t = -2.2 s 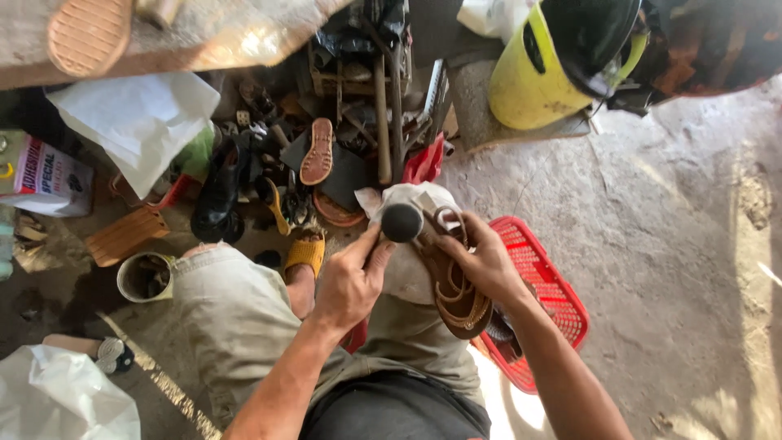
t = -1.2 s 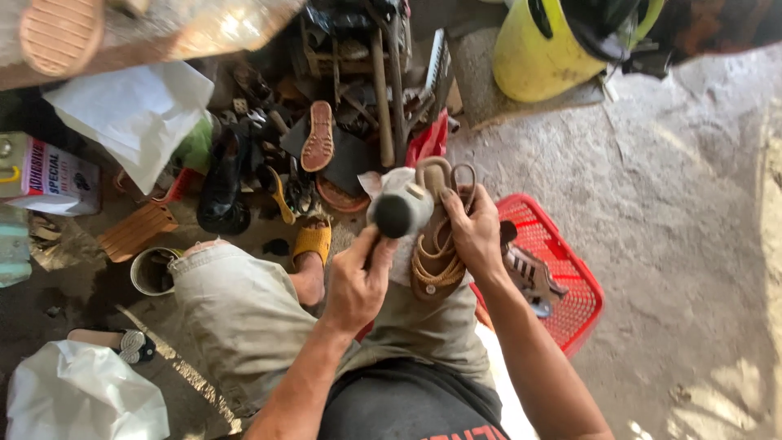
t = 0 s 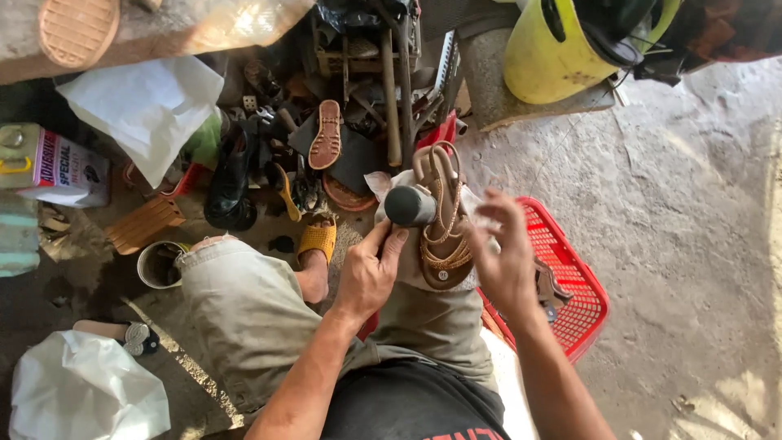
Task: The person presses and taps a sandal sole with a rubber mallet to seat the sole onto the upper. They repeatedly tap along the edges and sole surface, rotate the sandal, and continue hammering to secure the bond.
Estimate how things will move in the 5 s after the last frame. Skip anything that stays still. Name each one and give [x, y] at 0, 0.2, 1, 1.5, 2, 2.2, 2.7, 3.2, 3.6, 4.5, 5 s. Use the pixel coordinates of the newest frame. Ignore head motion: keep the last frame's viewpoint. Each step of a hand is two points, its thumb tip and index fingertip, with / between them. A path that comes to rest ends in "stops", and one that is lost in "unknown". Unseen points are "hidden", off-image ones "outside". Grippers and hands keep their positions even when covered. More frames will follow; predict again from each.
grey rubber mallet: [408, 205] [411, 205] [402, 205] [416, 230] [411, 251] [391, 252] [415, 258] [408, 244] [405, 231] [414, 231] [411, 237]
brown sandal with braided straps: [442, 220] [441, 210] [444, 213] [447, 213] [448, 215] [448, 213] [451, 219] [459, 184] [472, 179] [499, 194] [492, 206]
left hand: [404, 231]/[405, 223] [404, 227]/[408, 219] [393, 237]/[406, 251] [404, 255]/[409, 246] [402, 272]/[408, 266] [388, 291]/[393, 281] [407, 284]/[404, 261] [399, 275]/[394, 276] [399, 269]/[402, 267] [401, 255]/[403, 262] [408, 263]/[409, 268]
right hand: [455, 221]/[479, 196] [419, 256]/[444, 231] [444, 242]/[454, 239] [446, 245]/[457, 242] [446, 257]/[460, 231] [452, 253]/[464, 230] [453, 231]/[471, 192] [466, 192]/[473, 192] [479, 180]/[486, 186] [487, 189]/[483, 200] [488, 205]/[487, 207]

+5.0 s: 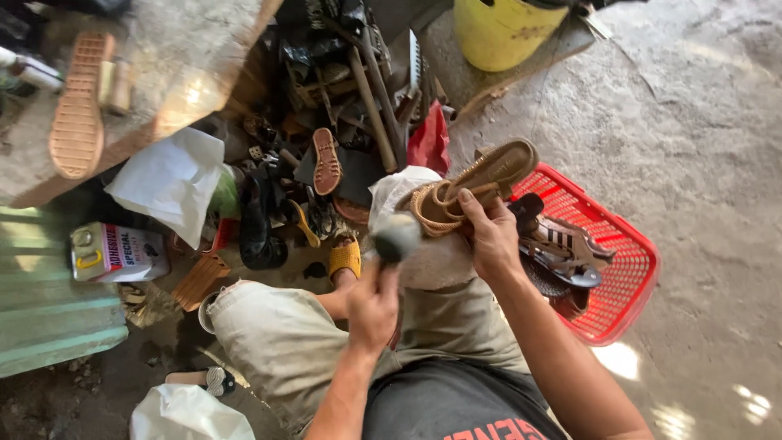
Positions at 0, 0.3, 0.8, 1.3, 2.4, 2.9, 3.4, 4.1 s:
grey rubber mallet: [395, 238] [381, 233] [388, 228] [394, 235] [389, 230] [386, 228] [373, 228] [403, 244]
brown sandal with braided straps: [470, 188] [478, 196] [465, 195] [452, 210] [440, 217] [436, 216] [431, 209] [437, 217]
left hand: [396, 264]/[401, 267] [374, 262]/[385, 273] [384, 256]/[388, 249] [391, 260]/[395, 253] [383, 256]/[384, 238] [379, 256]/[380, 239] [371, 264]/[378, 269] [399, 268]/[393, 245]
right hand: [464, 189]/[466, 190] [470, 188]/[471, 201] [463, 203]/[465, 203] [496, 212]/[497, 193] [437, 260]/[482, 184] [447, 238]/[463, 201] [454, 220]/[461, 208] [451, 232]/[482, 203]

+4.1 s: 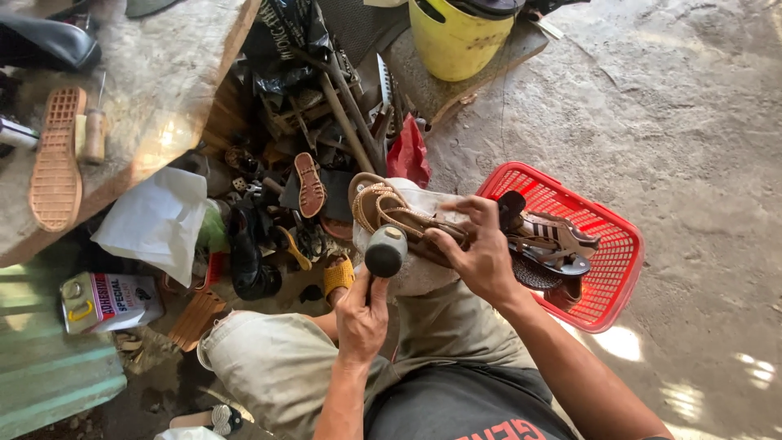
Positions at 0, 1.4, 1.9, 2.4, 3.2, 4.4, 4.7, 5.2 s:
grey rubber mallet: [385, 253] [382, 250] [382, 251] [355, 240] [361, 239] [375, 256] [385, 262] [375, 257]
brown sandal with braided straps: [413, 222] [403, 222] [402, 217] [399, 205] [402, 210] [424, 184] [422, 186] [425, 193]
left hand: [383, 277]/[376, 255] [379, 274]/[376, 250] [378, 276]/[375, 253] [357, 275]/[365, 266] [355, 267]/[369, 277] [376, 285]/[377, 269] [383, 292]/[376, 270] [374, 291]/[374, 277]
right hand: [428, 236]/[454, 204] [404, 262]/[428, 217] [422, 240]/[425, 229] [419, 223]/[424, 208] [415, 225]/[425, 218] [411, 215]/[409, 205] stops

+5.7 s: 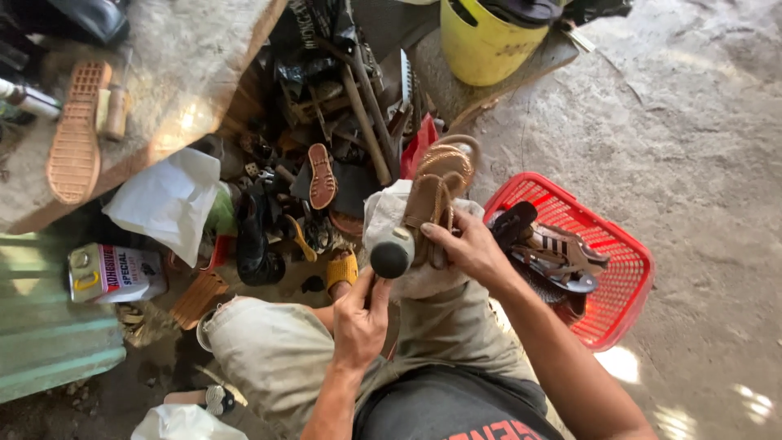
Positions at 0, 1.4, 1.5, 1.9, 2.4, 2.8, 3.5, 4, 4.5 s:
grey rubber mallet: [392, 254] [377, 254] [372, 254] [396, 265] [360, 238] [338, 220] [352, 222] [401, 247] [419, 237]
brown sandal with braided straps: [437, 200] [438, 268] [449, 249] [445, 243] [444, 243] [442, 245] [421, 243] [432, 254] [425, 254]
left hand: [388, 279]/[388, 259] [373, 284]/[374, 261] [365, 283]/[373, 262] [382, 301]/[390, 281] [355, 269]/[370, 261] [349, 257]/[365, 254] [355, 258]/[365, 262] [384, 271]/[381, 240] [406, 268]/[403, 239]
right hand: [426, 223]/[423, 217] [448, 303]/[444, 249] [450, 287]/[449, 232] [449, 276]/[450, 222] [455, 274]/[451, 223] [450, 275]/[446, 222] [432, 267]/[440, 215] [423, 268]/[440, 214] [428, 267]/[448, 215]

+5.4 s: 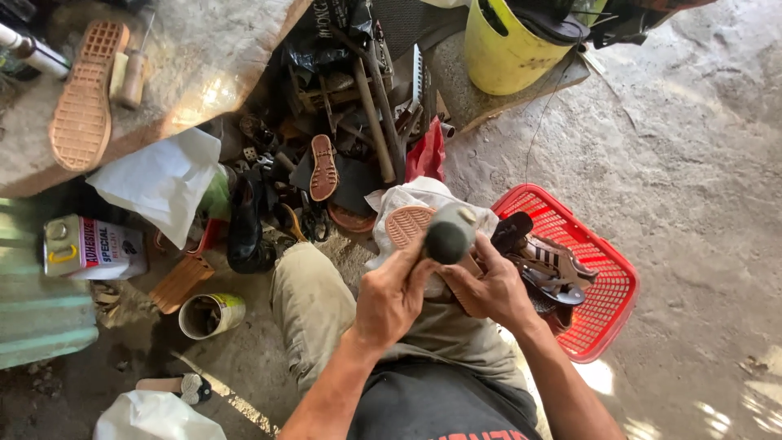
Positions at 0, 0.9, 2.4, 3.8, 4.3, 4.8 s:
grey rubber mallet: [450, 233] [396, 239] [383, 210] [417, 270] [419, 248] [402, 242]
brown sandal with braided straps: [435, 252] [452, 251] [439, 216] [450, 212] [474, 192] [481, 212]
left hand: [431, 262]/[430, 230] [375, 272]/[383, 260] [386, 244]/[394, 256] [402, 305]/[400, 283] [405, 283]/[404, 258] [391, 279]/[395, 259]
right hand: [444, 268]/[461, 223] [457, 265]/[469, 229] [451, 219]/[458, 218] [462, 188]/[468, 177] [493, 174]/[495, 172] [515, 190]/[508, 187]

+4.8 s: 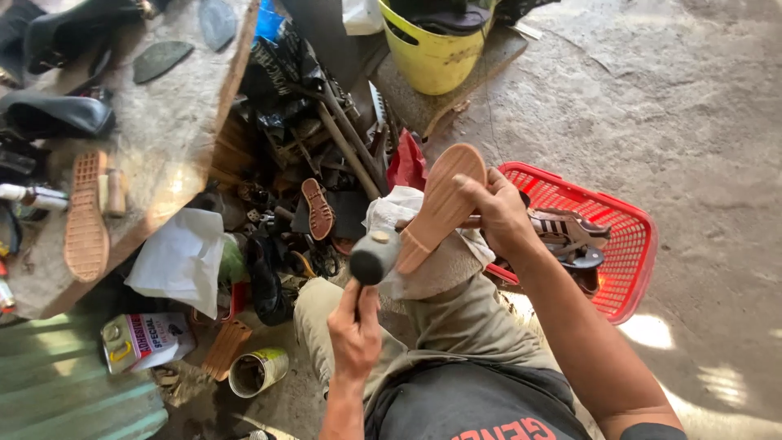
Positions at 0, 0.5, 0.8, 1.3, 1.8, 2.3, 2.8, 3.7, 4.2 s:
grey rubber mallet: [374, 257] [404, 263] [368, 257] [383, 250] [403, 270] [381, 232] [338, 243] [368, 239] [376, 249]
brown sandal with braided straps: [440, 208] [438, 225] [431, 219] [408, 223] [403, 228] [412, 233] [412, 232] [420, 225] [423, 233]
left hand: [371, 294]/[373, 274] [394, 299]/[393, 280] [369, 295]/[380, 284] [382, 282]/[376, 260] [393, 302]/[399, 291] [374, 264]/[384, 263] [358, 273]/[376, 283] [363, 271]/[368, 259] [371, 285]/[374, 267]
right hand: [460, 178]/[461, 176] [463, 209]/[461, 211] [458, 208]/[449, 211] [443, 217]/[444, 235] [444, 229]/[433, 220] [441, 220]/[440, 235] [442, 218]/[445, 238] [458, 223]/[453, 216] [482, 275]/[448, 268]

